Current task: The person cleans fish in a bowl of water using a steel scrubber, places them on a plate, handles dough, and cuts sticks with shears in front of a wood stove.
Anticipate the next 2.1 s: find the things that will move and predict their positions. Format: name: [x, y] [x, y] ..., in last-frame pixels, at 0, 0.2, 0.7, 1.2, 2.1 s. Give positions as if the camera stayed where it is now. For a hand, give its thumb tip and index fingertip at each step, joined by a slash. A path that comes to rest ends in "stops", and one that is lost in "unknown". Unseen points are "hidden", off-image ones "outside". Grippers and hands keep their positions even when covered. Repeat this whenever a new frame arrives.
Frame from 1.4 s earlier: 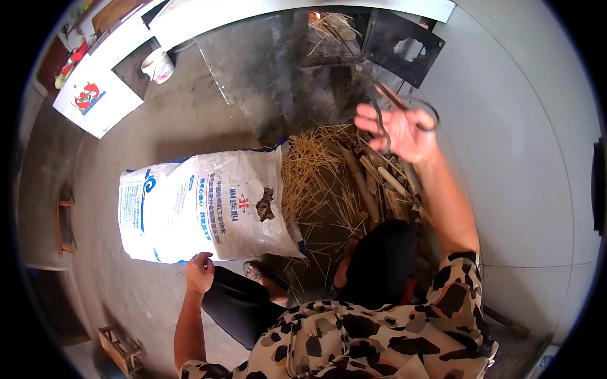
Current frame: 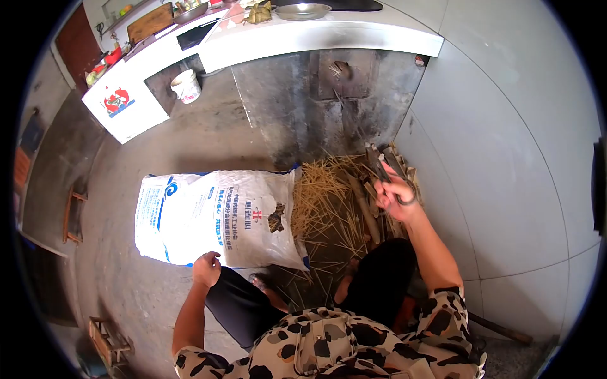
long black iron fire tongs: [368, 147] [367, 159] [379, 220] [374, 215] [374, 215]
right hand: [387, 186]/[378, 163] [379, 190]/[373, 175] [408, 215]/[401, 211] [385, 234]/[382, 229] [369, 252]/[367, 251]

